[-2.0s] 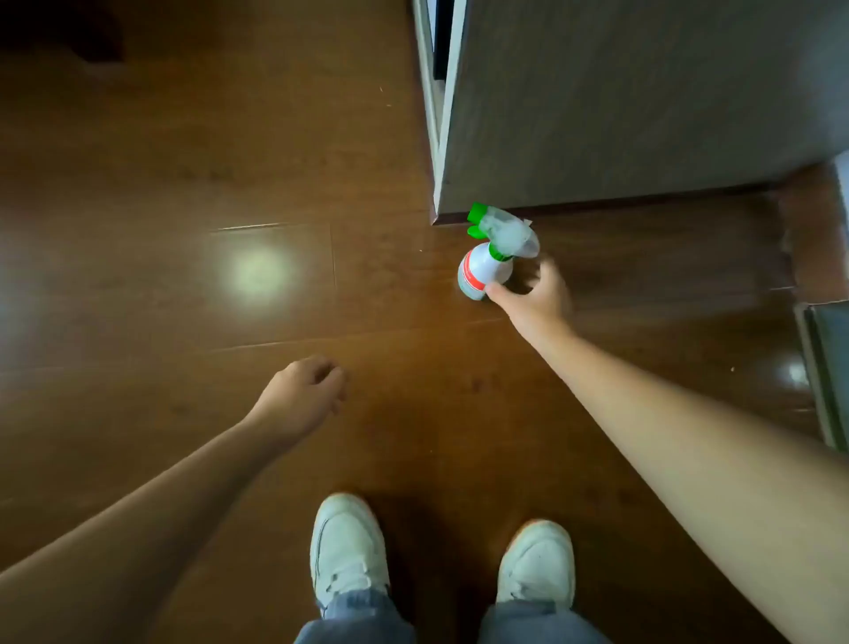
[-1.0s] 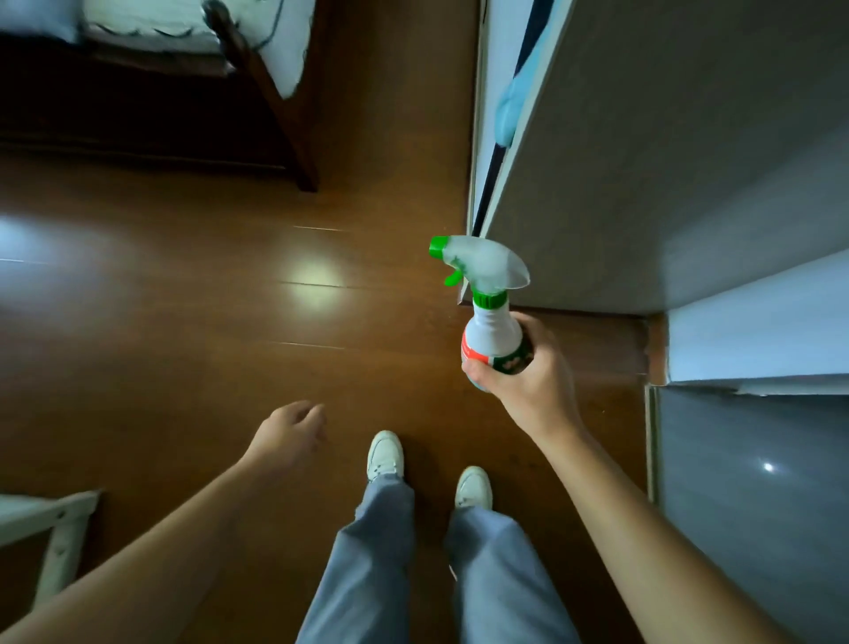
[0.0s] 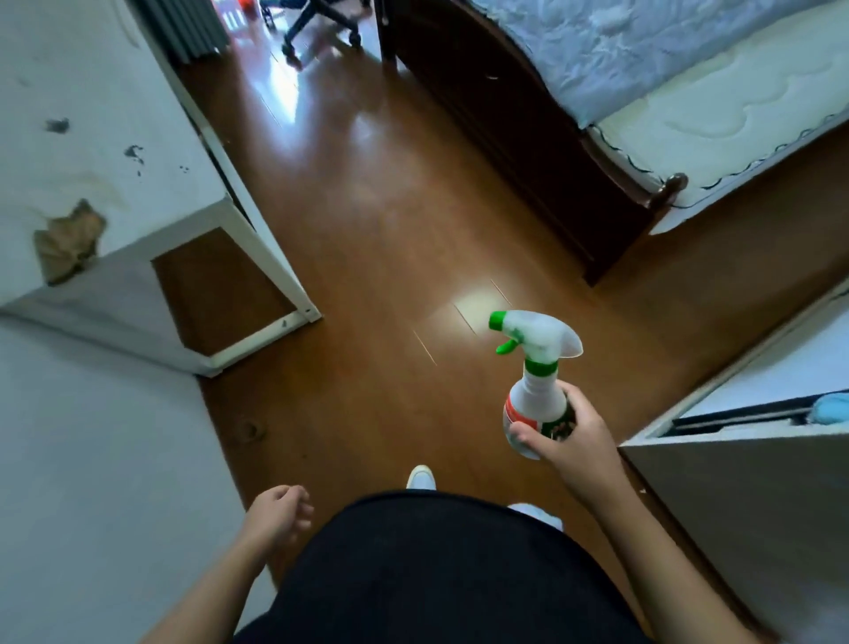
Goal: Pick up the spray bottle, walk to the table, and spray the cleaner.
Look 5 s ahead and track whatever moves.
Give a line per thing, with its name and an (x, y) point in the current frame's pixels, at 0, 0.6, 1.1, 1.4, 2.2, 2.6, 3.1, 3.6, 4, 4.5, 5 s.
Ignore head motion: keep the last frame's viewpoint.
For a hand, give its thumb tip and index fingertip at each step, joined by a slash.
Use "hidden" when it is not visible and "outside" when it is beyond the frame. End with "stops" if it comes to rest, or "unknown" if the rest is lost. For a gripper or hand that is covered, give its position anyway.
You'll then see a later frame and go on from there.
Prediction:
white spray bottle with green nozzle: (539, 393) (496, 198) (410, 82) (343, 48) (137, 75) (94, 116) (28, 116) (18, 149) (10, 142) (28, 144) (70, 138)
left hand: (298, 492)/(308, 507) (339, 320)/(348, 328) (309, 308)/(322, 313) (283, 193)/(293, 196) (253, 253)/(262, 253) (239, 269)/(250, 270) (167, 246)/(179, 248) (169, 234)/(179, 232) (170, 223)/(179, 224) (179, 226)/(188, 227) (189, 237)/(199, 236)
right hand: (512, 431)/(534, 388) (485, 231)/(492, 203) (407, 109)/(408, 90) (343, 75)/(343, 57) (164, 86)/(145, 84) (122, 124)/(99, 127) (52, 126)/(31, 121) (43, 157)/(27, 156) (13, 151)/outside (13, 162)/outside (19, 164)/(46, 173)

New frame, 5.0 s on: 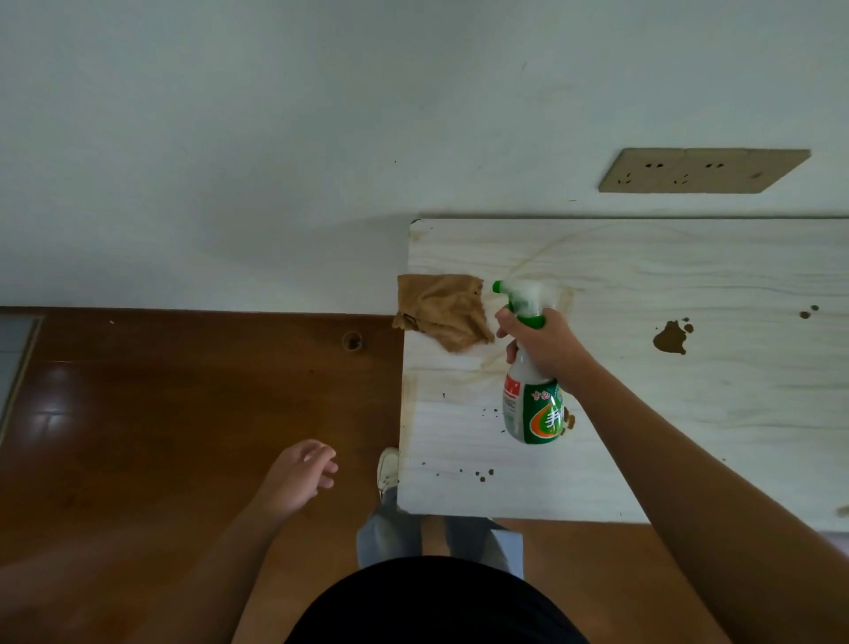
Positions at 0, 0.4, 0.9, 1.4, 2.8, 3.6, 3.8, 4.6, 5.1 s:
white spray bottle with green nozzle: (531, 378) (530, 391) (490, 380) (496, 376) (493, 356) (561, 395) (558, 389) (560, 369) (523, 321)
left hand: (331, 448)/(337, 456) (319, 460)/(324, 468) (265, 526)/(269, 545) (296, 451)/(303, 458) (289, 463)/(295, 474) (319, 451)/(324, 461) (323, 449)/(328, 460) (323, 451)/(328, 462) (327, 438)/(331, 448)
right hand: (497, 312)/(501, 329) (487, 323)/(496, 344) (438, 312)/(459, 334) (457, 310)/(470, 325) (439, 279)/(465, 296) (509, 320)/(524, 340) (503, 312)/(522, 333) (509, 289)/(526, 312) (487, 268)/(499, 268)

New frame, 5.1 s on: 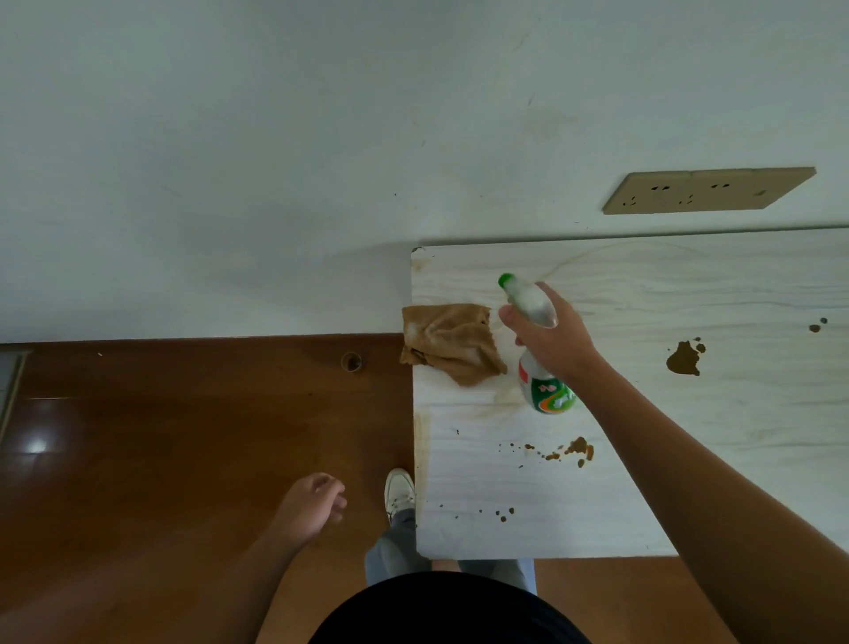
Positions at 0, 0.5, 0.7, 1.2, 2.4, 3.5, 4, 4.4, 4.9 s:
white spray bottle with green nozzle: (541, 361) (456, 235) (464, 236) (468, 232) (495, 243) (492, 254) (356, 305) (311, 379) (351, 397)
left hand: (339, 485)/(344, 495) (319, 495)/(326, 506) (314, 491)/(321, 502) (324, 482)/(328, 490) (340, 483)/(342, 490) (346, 510)/(352, 516) (286, 514)/(296, 519) (225, 483)/(230, 490) (265, 441)/(270, 445)
right hand: (500, 307)/(512, 305) (435, 222)/(451, 215) (457, 243)/(475, 225) (449, 255)/(481, 231) (476, 266)/(501, 237) (478, 280)/(499, 239) (346, 340)/(366, 286) (294, 397)/(319, 375) (341, 407)/(358, 392)

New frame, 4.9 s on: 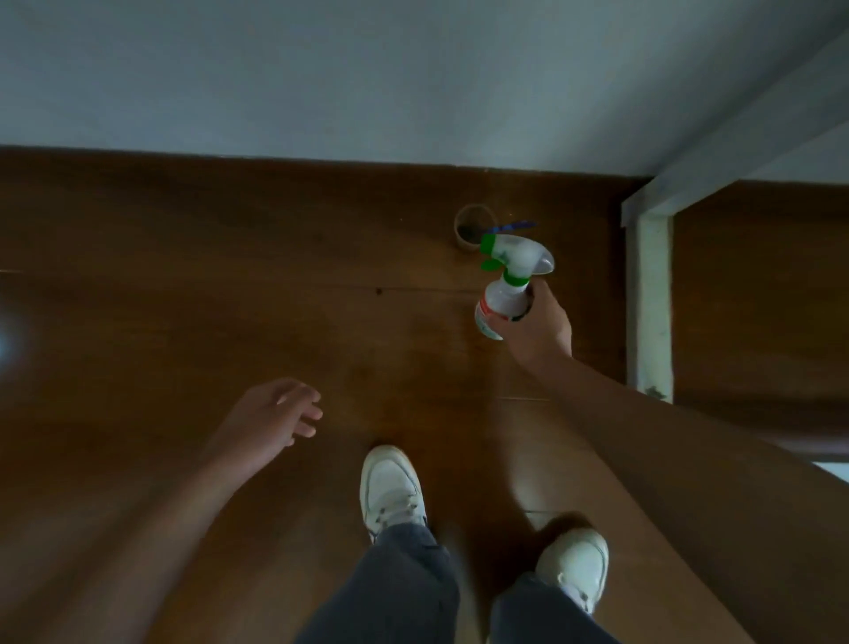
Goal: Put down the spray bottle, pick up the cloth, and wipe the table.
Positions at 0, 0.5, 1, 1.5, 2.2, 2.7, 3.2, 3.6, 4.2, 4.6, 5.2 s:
white spray bottle with green nozzle: (507, 295) (497, 321) stops
left hand: (315, 386)/(327, 397) (320, 409)/(332, 419) unknown
right hand: (483, 314)/(516, 285) (515, 380)/(517, 383) unknown

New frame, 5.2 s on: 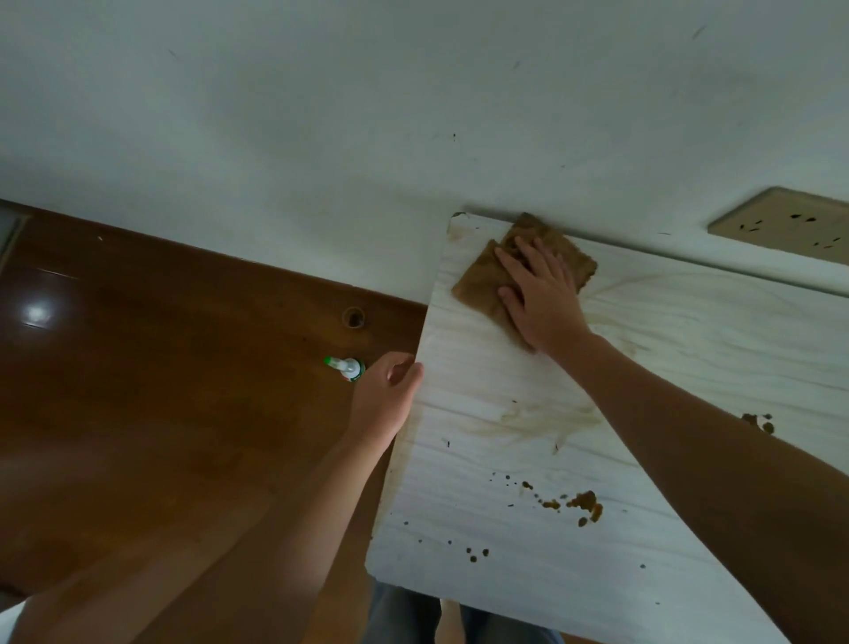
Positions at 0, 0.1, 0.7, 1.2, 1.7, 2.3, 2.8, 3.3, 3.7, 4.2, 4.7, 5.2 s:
brown cloth: (523, 279) (515, 265) (513, 278) (467, 306) (455, 310) (490, 315) (494, 326) (470, 386) (468, 400) (468, 418) (444, 397) (436, 458)
left hand: (420, 365)/(416, 359) (421, 360)/(420, 359) (420, 370)/(412, 362) (410, 384)/(411, 385) (412, 376)/(410, 383) (415, 382)/(410, 389) (426, 447)/(402, 408) (468, 579)/(451, 530) (467, 593)/(451, 545) (436, 638)/(426, 588) (432, 620)/(426, 577) (442, 625)/(429, 582)
right hand: (503, 288)/(502, 249) (495, 268)/(494, 230) (501, 292)/(489, 256) (463, 330)/(445, 294) (440, 337)/(426, 305) (482, 351)/(469, 315) (477, 360)/(471, 322) (460, 420)/(441, 382) (472, 419)/(445, 388) (462, 440)/(447, 397) (433, 421)/(419, 381) (444, 477)/(418, 443)

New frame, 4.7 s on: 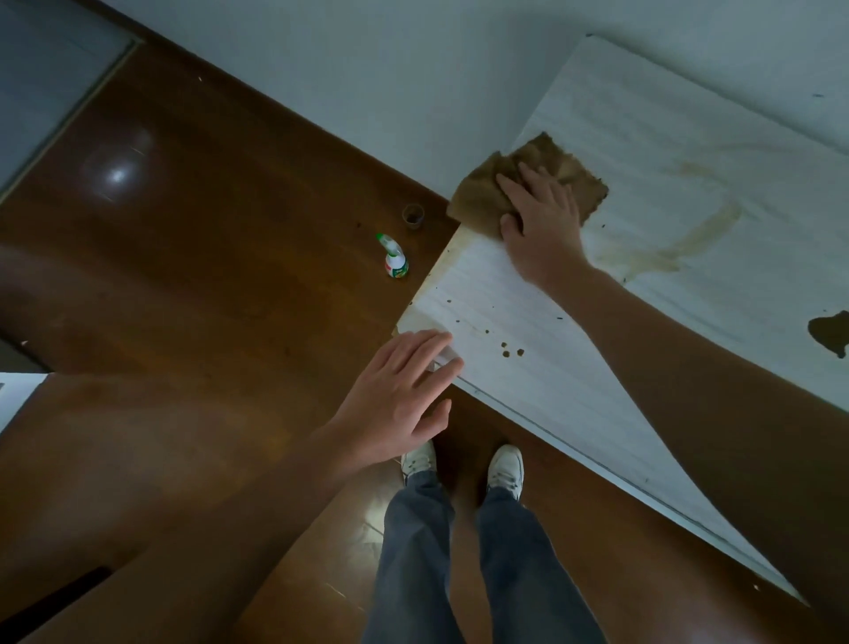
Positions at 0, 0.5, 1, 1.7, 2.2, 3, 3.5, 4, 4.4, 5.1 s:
brown cloth: (525, 193) (501, 243) (500, 261) (542, 225) (570, 146) (563, 101) (505, 193) (437, 304) (443, 293) (618, 85)
left hand: (448, 398)/(452, 363) (459, 398)/(454, 365) (458, 405)/(452, 365) (452, 389)/(441, 353) (489, 324)/(474, 290) (486, 338)/(469, 298) (455, 392)/(451, 357) (421, 414)/(417, 383) (410, 397)/(406, 364) (527, 304)/(508, 273)
right hand: (506, 216)/(502, 177) (504, 265)/(484, 234) (507, 290)/(480, 261) (535, 252)/(521, 217) (570, 162)/(559, 129) (555, 122)/(542, 92) (497, 216)/(480, 181) (437, 337)/(410, 305) (446, 314)/(418, 284) (609, 98)/(611, 67)

